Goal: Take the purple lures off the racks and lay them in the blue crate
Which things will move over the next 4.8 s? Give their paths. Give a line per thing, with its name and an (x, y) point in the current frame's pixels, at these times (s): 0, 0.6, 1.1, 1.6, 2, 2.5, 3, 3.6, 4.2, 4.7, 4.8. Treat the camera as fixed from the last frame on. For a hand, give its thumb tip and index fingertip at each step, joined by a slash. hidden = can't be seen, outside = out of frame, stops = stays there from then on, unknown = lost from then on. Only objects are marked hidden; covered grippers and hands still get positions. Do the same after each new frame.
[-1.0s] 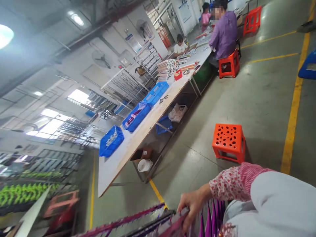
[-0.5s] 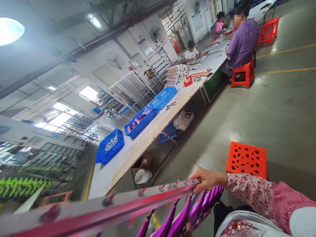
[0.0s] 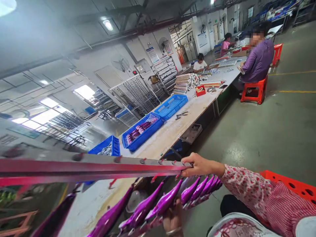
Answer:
long pink-stained metal rack of lures: (170, 196) (150, 130) (139, 133) (138, 138) (142, 140) (141, 140) (139, 137) (143, 132) stops
purple lure: hidden (185, 115) (171, 105) (167, 108) (168, 113) (168, 113) (169, 113) (175, 115) (175, 117) (174, 118) (172, 120)
purple lure: hidden (182, 117) (169, 107) (165, 112) (167, 117) (167, 117) (167, 117) stops
purple lure: hidden (176, 122) (164, 110) (160, 115) (161, 120) (161, 120) (162, 120) stops
purple lure: hidden (172, 126) (162, 120) (160, 122) (159, 123) (158, 124) stops
purple lure: (200, 188) (167, 130) (159, 125) (156, 130) (159, 133) (158, 133) (156, 133) stops
purple lure: (189, 192) (161, 134) (153, 131) (151, 137) (155, 139) (154, 140) (151, 138) stops
right hand: (182, 177)/(181, 172) (166, 121)/(165, 114) (145, 119)/(142, 117) (142, 128)/(141, 127) (147, 132)/(146, 131) (147, 133)/(146, 131) (151, 127)/(150, 125) (171, 108)/(171, 108) (169, 112)/(169, 112) (171, 109)/(170, 109) (174, 109)/(174, 109)

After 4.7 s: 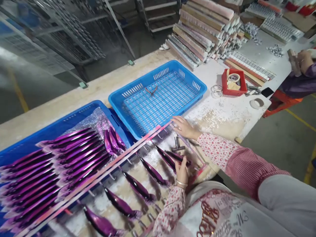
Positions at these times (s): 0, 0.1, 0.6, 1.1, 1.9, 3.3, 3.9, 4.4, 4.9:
purple lure: (177, 157) (175, 168) (179, 184) (179, 180) (165, 189) (150, 120) (158, 158) (136, 146) (134, 135)
purple lure: (167, 160) (167, 160) (167, 160) (167, 160) (167, 160) (162, 185) (142, 200) (36, 191) (88, 137)
left hand: (185, 158)/(180, 154) (182, 165)/(180, 163) (189, 176)/(185, 173) (188, 176)/(184, 172) (179, 179)/(172, 175) (167, 181)/(167, 180) (147, 196)/(142, 187) (53, 186)/(52, 178) (88, 137)/(97, 134)
right hand: (174, 129)/(171, 123) (184, 136)/(181, 132) (194, 168)/(192, 167) (194, 167)/(192, 167) (189, 170)/(185, 158) (162, 142)/(163, 139) (174, 178)/(169, 172) (142, 168)/(144, 167) (139, 153)/(142, 154)

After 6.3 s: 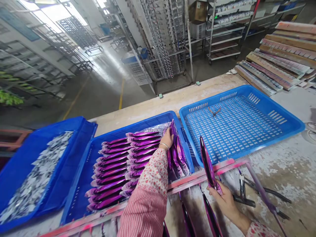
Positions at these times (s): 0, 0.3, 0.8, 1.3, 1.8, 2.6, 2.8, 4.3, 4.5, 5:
purple lure: (208, 165) (215, 162) (212, 164) (204, 163) (167, 143) (165, 138) (167, 142) (169, 148) stops
purple lure: (211, 217) (211, 217) (211, 217) (211, 217) (211, 217) (211, 217) (211, 217) (211, 217) (215, 218) (210, 209)
left hand: (174, 135)/(172, 128) (177, 139)/(173, 129) (176, 139)/(171, 131) (171, 137)/(167, 129) (170, 145)/(169, 143) (164, 134)/(169, 134) (163, 136)/(168, 132) (206, 203)/(204, 189) (234, 229)/(216, 207) (221, 211)/(214, 206)
right hand: (209, 187)/(208, 187) (213, 190)/(213, 186) (212, 190)/(213, 187) (208, 187)/(207, 190) (182, 163)/(180, 155) (185, 164)/(184, 165) (185, 164)/(184, 166) (219, 158)/(216, 155) (222, 170)/(219, 158) (208, 174)/(204, 164)

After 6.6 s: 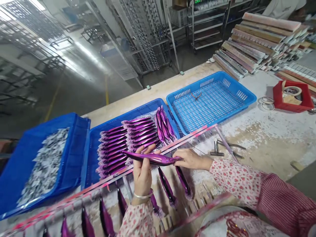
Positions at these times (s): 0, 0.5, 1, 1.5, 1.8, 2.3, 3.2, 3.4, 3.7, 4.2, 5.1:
purple lure: (150, 158) (152, 143) (148, 125) (156, 128) (155, 126) (156, 128) stops
purple lure: (183, 180) (183, 180) (183, 180) (183, 180) (183, 180) (183, 180) (185, 175) (173, 214) outside (128, 126) (135, 118)
left hand: (146, 156)/(143, 147) (150, 142)/(151, 136) (149, 121)/(149, 125) (154, 118)/(151, 120) (153, 125)/(151, 124) (154, 126)/(152, 124) (193, 175)/(189, 172) (177, 205)/(179, 203) (145, 236)/(144, 224) (133, 130)/(135, 125) (143, 121)/(138, 115)
right hand: (173, 164)/(174, 159) (168, 142)/(167, 140) (180, 134)/(179, 133) (179, 134)/(180, 136) (179, 134)/(181, 137) (181, 134)/(182, 136) (178, 148)/(173, 141) (178, 150)/(173, 141) (178, 150)/(173, 141) (177, 153)/(174, 143) (180, 154)/(177, 144)

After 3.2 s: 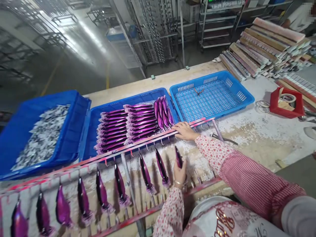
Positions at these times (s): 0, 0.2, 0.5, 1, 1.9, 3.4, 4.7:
purple lure: (179, 160) (163, 193) (139, 206) (132, 108) (137, 104) stops
purple lure: (161, 167) (161, 167) (161, 167) (161, 167) (161, 167) (156, 180) (111, 148)
left hand: (186, 160)/(182, 158) (169, 184)/(170, 184) (138, 203)/(137, 196) (135, 113)/(137, 108) (144, 108)/(140, 102) (162, 181)/(159, 175) (109, 155)/(114, 149)
right hand: (176, 135)/(172, 129) (175, 137)/(171, 128) (175, 137)/(172, 129) (174, 139)/(172, 131) (176, 142)/(174, 133) (176, 137)/(174, 129) (177, 138)/(176, 130)

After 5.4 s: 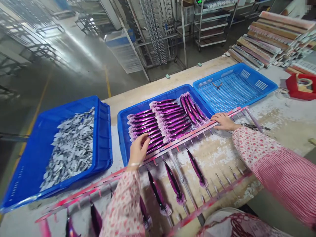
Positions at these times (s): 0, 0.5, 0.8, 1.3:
purple lure: (196, 167) (193, 162) stops
left hand: (154, 142)/(153, 138) (203, 163)/(195, 161) (202, 162)/(197, 164) (201, 162)/(196, 162)
right hand: (213, 127)/(210, 120) (192, 136)/(190, 129) stops

